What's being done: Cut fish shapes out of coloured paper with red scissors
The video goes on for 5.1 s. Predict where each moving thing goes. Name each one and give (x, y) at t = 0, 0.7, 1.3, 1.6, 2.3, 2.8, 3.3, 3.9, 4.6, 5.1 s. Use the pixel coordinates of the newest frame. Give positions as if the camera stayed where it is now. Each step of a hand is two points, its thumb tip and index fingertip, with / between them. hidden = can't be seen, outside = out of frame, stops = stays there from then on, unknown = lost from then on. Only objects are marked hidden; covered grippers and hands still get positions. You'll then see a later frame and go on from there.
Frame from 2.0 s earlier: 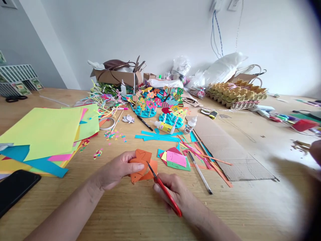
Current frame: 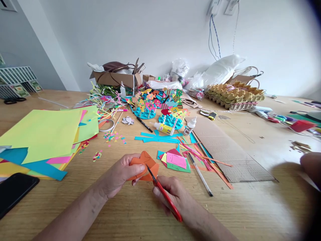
orange paper fish: (143, 167) (143, 168) (143, 169) (143, 169) (142, 171) (146, 168) (150, 167) (153, 171) stops
left hand: (148, 168)/(143, 175) (146, 168)/(139, 178) (146, 169)/(140, 177) (144, 166)/(146, 173) (145, 162)/(143, 168) (147, 161)/(150, 161) (147, 163)/(148, 160) (152, 166)/(152, 167) (150, 165)/(146, 174) (149, 166)/(147, 174)
right hand: (150, 190)/(163, 200) (150, 192)/(163, 201) (150, 194)/(163, 201) (150, 192)/(164, 200) (149, 196)/(163, 202) (153, 181)/(161, 197) (156, 184)/(157, 200) (155, 183)/(150, 199) (155, 184)/(154, 197) (155, 185)/(154, 200)

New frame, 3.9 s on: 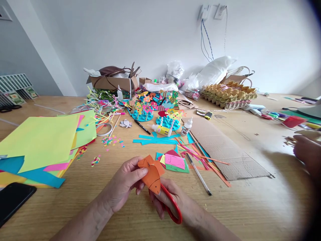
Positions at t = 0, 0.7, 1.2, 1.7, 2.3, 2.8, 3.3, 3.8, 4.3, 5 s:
left hand: (150, 168)/(150, 170) (148, 168)/(145, 177) (147, 169)/(145, 177) (147, 167)/(144, 176) (147, 168)/(145, 177) (148, 167)/(146, 178) (147, 168)/(143, 179) stops
right hand: (153, 185)/(149, 201) (154, 187)/(153, 199) (154, 187)/(153, 203) (155, 187)/(156, 204) (154, 189)/(155, 203) (153, 187)/(157, 205) (152, 186)/(153, 203) (152, 187)/(156, 204) (153, 186)/(157, 203) (152, 185)/(149, 201)

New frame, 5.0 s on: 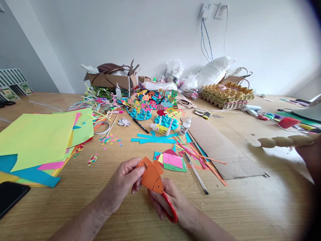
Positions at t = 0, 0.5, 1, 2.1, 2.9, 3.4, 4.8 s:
red scissors: (165, 198) (165, 199) (165, 200) (163, 198) (170, 173) stops
orange paper fish: (151, 175) (151, 177) (151, 181) (148, 188) (150, 195) (148, 185) (141, 171)
left hand: (145, 166)/(140, 178) (145, 167)/(143, 179) (146, 169)/(144, 180) (146, 173)/(140, 183) (152, 184)/(150, 184) (152, 182)/(153, 184) (151, 173)/(146, 185)
right hand: (150, 184)/(146, 200) (147, 186)/(140, 198) (150, 186)/(139, 200) (146, 189)/(140, 204) (154, 180)/(158, 173) (154, 177)/(161, 173) (156, 174)/(160, 169)

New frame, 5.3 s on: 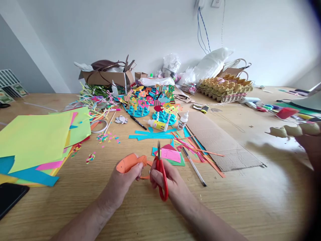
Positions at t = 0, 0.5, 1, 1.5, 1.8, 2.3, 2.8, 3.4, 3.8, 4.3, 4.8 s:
red scissors: (161, 174) (153, 188) (154, 187) stops
orange paper fish: (130, 163) (123, 161) (125, 162) (126, 163) (126, 163) (126, 163) (126, 162) (126, 160) (126, 159) stops
left hand: (142, 163)/(139, 174) (137, 157)/(139, 161) (139, 160)/(142, 165) stops
right hand: (150, 170)/(154, 175) (141, 181)/(147, 193) (142, 180)/(149, 191) (142, 179)/(146, 190) (143, 178)/(147, 191) (142, 178)/(147, 191) (143, 179)/(149, 191) (144, 179)/(151, 190) (145, 180)/(153, 192) stops

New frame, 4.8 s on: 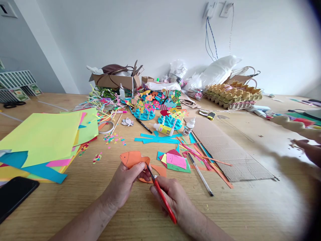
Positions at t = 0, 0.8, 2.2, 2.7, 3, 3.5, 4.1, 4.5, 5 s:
red scissors: (161, 192) (161, 193) (162, 192) (168, 191) (168, 193) (168, 195) stops
orange paper fish: (133, 159) (133, 160) (134, 160) (147, 173) (148, 177) (147, 179) (145, 182) stops
left hand: (148, 163)/(149, 168) (145, 161)/(146, 168) (140, 153)/(140, 153) (148, 165)/(149, 160) (150, 163)/(148, 169) (148, 164)/(144, 173) stops
right hand: (149, 186)/(160, 198) (149, 187)/(160, 199) (152, 186)/(163, 197) (154, 179)/(162, 196) (154, 179)/(158, 196) (154, 182)/(161, 199) (151, 183)/(162, 201) stops

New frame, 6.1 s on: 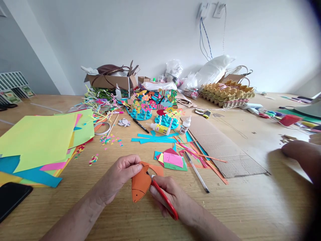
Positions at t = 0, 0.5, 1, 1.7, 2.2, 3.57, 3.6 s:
red scissors: (162, 194) (162, 195) (161, 196) (162, 198) (159, 199) (176, 221) (176, 220)
orange paper fish: (141, 182) (139, 184) (138, 186) (134, 189) (127, 195) (124, 206) (124, 206)
left hand: (144, 166)/(139, 174) (145, 167)/(139, 175) (145, 170)/(140, 176) (143, 173)/(139, 178) (138, 179)/(132, 182) (143, 181)/(148, 185) (143, 181)/(148, 185)
right hand: (146, 187)/(159, 200) (146, 187)/(160, 198) (148, 188)/(159, 198) (145, 192)/(159, 201) (148, 198)/(161, 208) (184, 218)/(181, 218) (183, 218)/(180, 217)

